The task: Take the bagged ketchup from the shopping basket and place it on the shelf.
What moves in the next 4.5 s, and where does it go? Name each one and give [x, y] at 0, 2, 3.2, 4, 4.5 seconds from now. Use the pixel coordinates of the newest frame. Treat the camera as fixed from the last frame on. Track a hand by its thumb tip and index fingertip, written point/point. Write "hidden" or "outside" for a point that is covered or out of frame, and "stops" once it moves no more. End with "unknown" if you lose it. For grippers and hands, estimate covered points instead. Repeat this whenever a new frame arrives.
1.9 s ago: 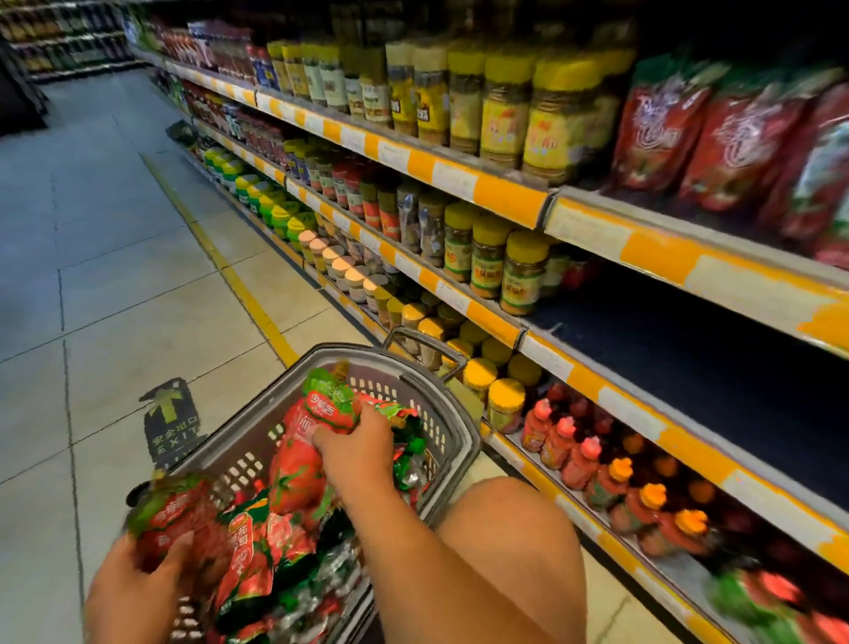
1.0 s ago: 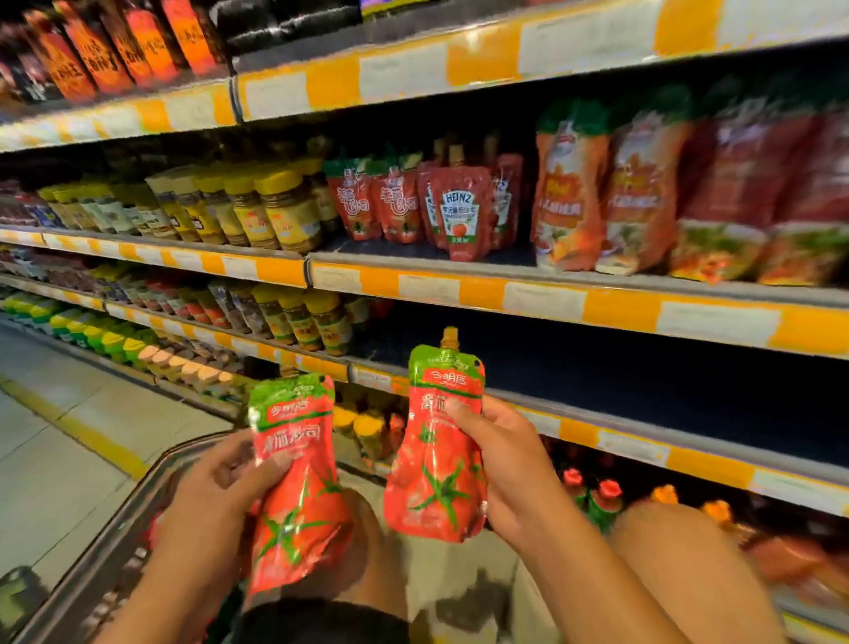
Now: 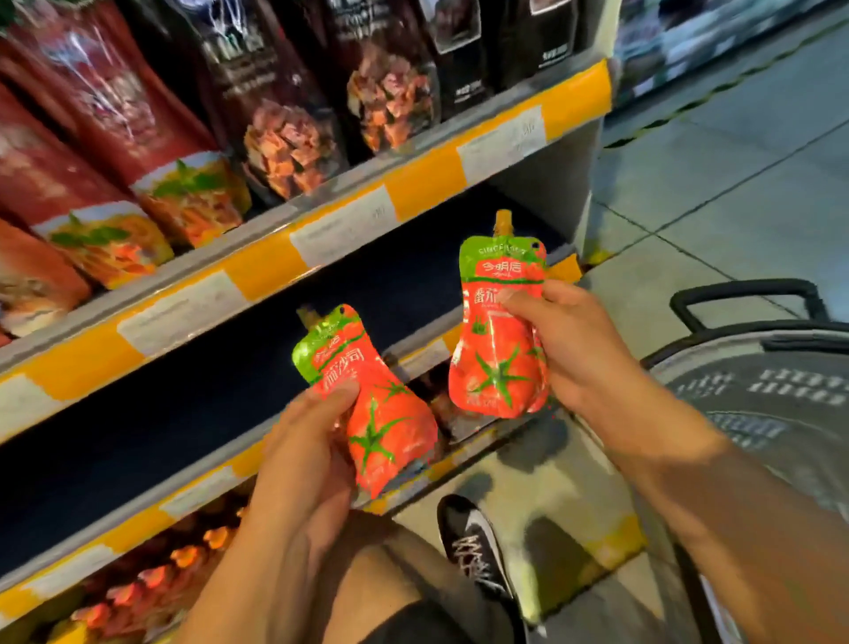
red ketchup pouch with light green top: [367, 401] [415, 258] [485, 212] [464, 225] [464, 225]
left hand: [360, 388]/[357, 383] [431, 290]/[415, 263] [484, 224]/[460, 196] [358, 375]/[358, 354] outside
right hand: [496, 298]/[495, 291] [477, 201]/[481, 186] [515, 306]/[514, 278] [452, 339]/[457, 291] [166, 583]/[133, 565]

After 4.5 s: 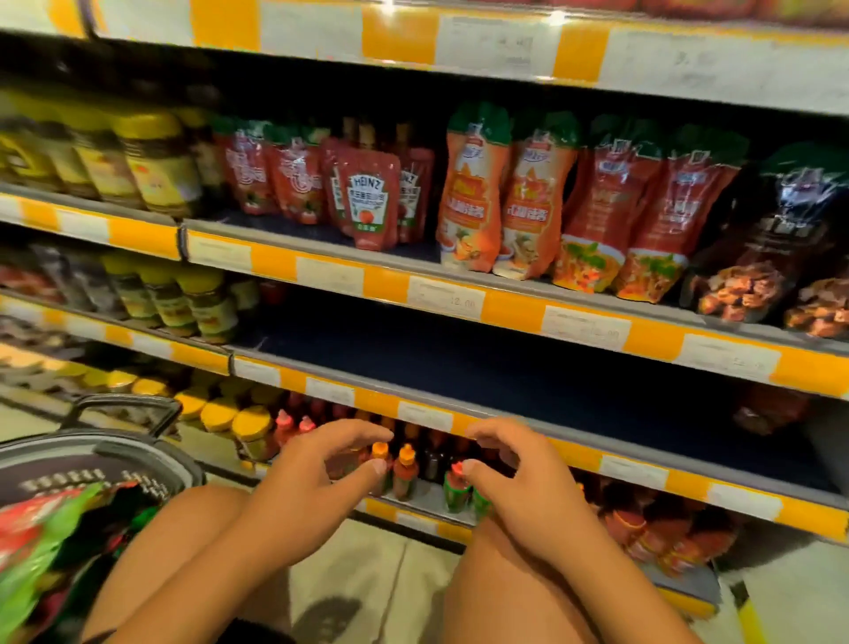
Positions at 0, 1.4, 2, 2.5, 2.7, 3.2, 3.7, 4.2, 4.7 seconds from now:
left hand: [381, 461]/[395, 435] outside outside [23, 640]/outside [24, 638]/outside [2, 621]/outside outside outside outside
right hand: [465, 463]/[462, 437] outside [36, 589]/[17, 539] [25, 582]/outside [22, 578]/outside outside outside [16, 580]/[6, 569] outside

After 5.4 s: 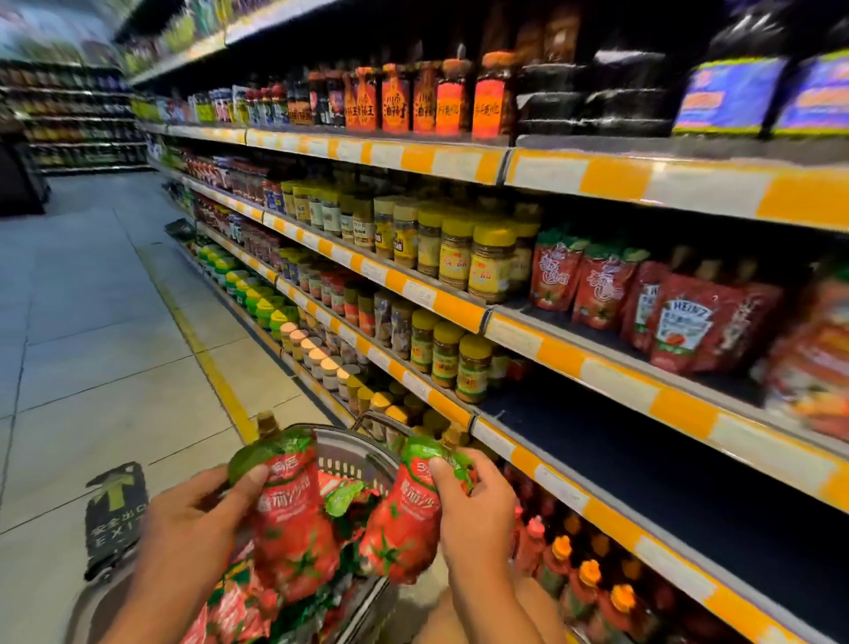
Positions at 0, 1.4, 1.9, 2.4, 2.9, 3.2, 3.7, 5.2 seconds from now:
red ketchup pouch with light green top: [410, 513] outside outside outside outside outside outside outside
red ketchup pouch with light green top: [288, 515] outside outside outside outside outside outside outside
left hand: [267, 475]/[267, 475] outside unknown

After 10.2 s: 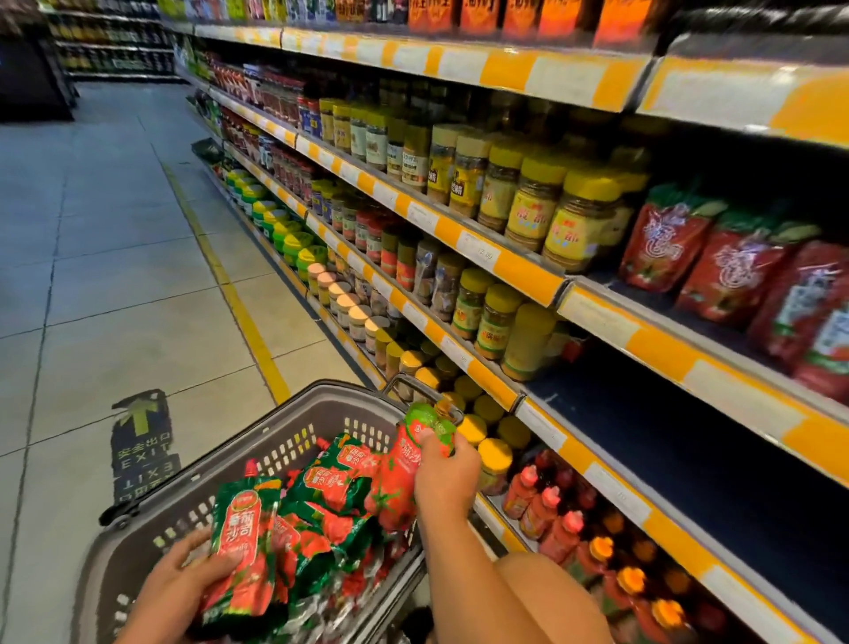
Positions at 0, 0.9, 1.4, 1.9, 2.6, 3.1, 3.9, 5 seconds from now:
red ketchup pouch with light green top: [409, 467] [746, 576] outside outside outside hidden outside outside
dark green ketchup pouch with red cap: [241, 544] [501, 510] outside outside outside outside outside outside
left hand: [250, 564]/[231, 536] [511, 567]/[488, 495] outside outside outside outside outside outside
right hand: [428, 423]/[446, 430] outside outside outside unknown

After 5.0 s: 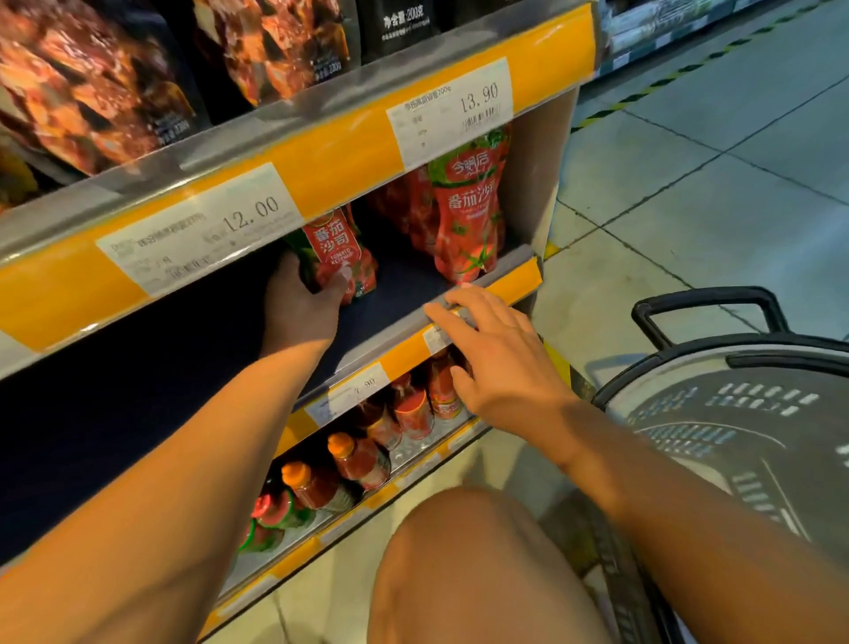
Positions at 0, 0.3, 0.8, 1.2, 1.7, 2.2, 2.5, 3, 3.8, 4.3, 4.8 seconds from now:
dark green ketchup pouch with red cap: [337, 252] [341, 233] [339, 244] [339, 244] [339, 244] hidden hidden hidden hidden hidden hidden
left hand: [349, 271]/[323, 254] [350, 239]/[318, 222] [332, 291]/[294, 255] [217, 426]/[224, 408] outside unknown
right hand: [460, 368]/[435, 304] [468, 373]/[437, 307] [465, 377]/[438, 307] [426, 354]/[412, 314] outside unknown

